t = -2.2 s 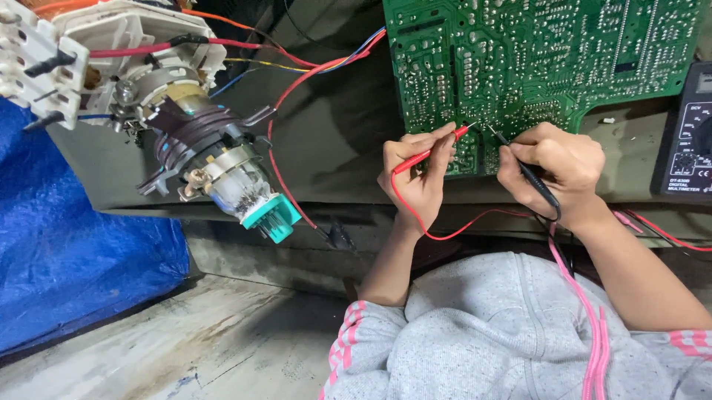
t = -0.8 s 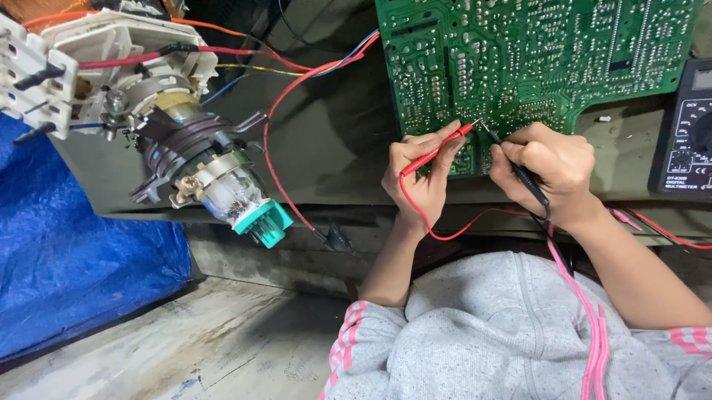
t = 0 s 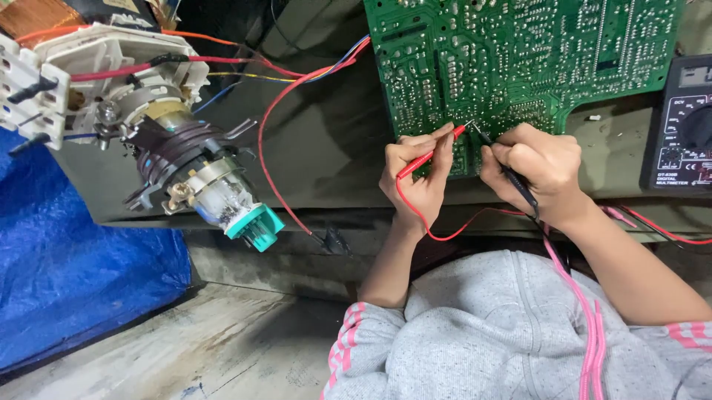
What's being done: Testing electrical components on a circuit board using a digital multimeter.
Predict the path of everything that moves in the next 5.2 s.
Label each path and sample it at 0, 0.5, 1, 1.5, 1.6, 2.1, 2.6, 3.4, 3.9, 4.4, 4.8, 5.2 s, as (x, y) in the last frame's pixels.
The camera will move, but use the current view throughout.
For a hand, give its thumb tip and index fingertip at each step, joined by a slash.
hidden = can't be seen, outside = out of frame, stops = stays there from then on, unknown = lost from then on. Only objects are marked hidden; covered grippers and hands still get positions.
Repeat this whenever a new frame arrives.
red multimeter probe: (432, 152) (432, 153) (432, 153) (433, 153) (434, 153) (433, 153) (433, 153) (411, 173) (405, 195) (386, 189) (382, 181) (381, 175)
black multimeter probe: (508, 171) (509, 171) (508, 170) (509, 171) (509, 171) (509, 171) (509, 171) (561, 176) (513, 197) stops
left hand: (451, 141)/(434, 153) (451, 140)/(433, 152) (452, 140)/(434, 152) (453, 139)/(435, 153) (453, 140)/(435, 152) (453, 139)/(436, 151) (453, 138)/(435, 153) (419, 161)/(422, 173) (409, 193)/(397, 199) (386, 181)/(380, 191) (381, 175)/(380, 181) (374, 173)/(378, 174)
right hand: (485, 148)/(500, 158) (485, 146)/(501, 157) (485, 145)/(500, 157) (487, 145)/(502, 157) (487, 146)/(502, 157) (487, 146)/(500, 156) (486, 146)/(501, 156) (537, 147)/(550, 154) (487, 181)/(513, 180) (492, 175)/(512, 192) (518, 171)/(502, 197) (528, 177)/(497, 193)

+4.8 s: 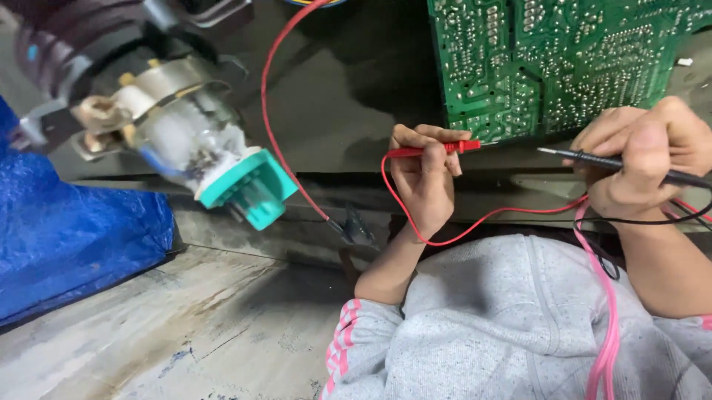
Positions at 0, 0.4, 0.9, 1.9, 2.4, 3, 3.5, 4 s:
red multimeter probe: (435, 149) (431, 142) (436, 132) (449, 118) (450, 115) (450, 119) (458, 155) (469, 142)
black multimeter probe: (625, 167) (621, 163) (612, 160) (588, 153) (589, 150) (591, 146) (574, 162) (576, 160)
left hand: (434, 142)/(431, 149) (423, 140)/(425, 141) (435, 131)/(424, 134) (450, 114)/(440, 117) (451, 108)/(438, 116) (452, 111)/(440, 118) (476, 160)/(460, 148) (491, 144)/(466, 136)
right hand: (639, 121)/(598, 159) (656, 128)/(583, 154) (594, 118)/(587, 155) (573, 111)/(582, 150) (577, 114)/(585, 147) (569, 94)/(606, 138) (571, 111)/(578, 153) (575, 118)/(589, 155)

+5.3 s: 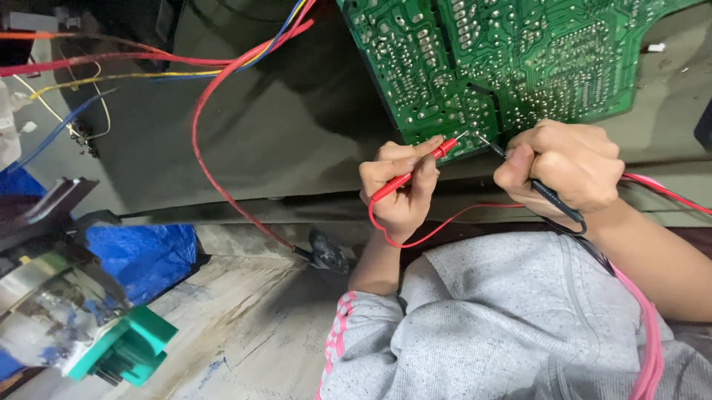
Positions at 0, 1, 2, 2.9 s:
red multimeter probe: (416, 169) (418, 170) (419, 169) (428, 185)
black multimeter probe: (534, 183) (545, 186) (545, 187) (508, 219)
left hand: (427, 160)/(426, 167) (435, 159)/(414, 167) (436, 160)/(415, 168) (439, 193)/(442, 189)
right hand: (527, 140)/(549, 175) (530, 135)/(548, 184) (537, 137)/(551, 182) (534, 263)/(484, 218)

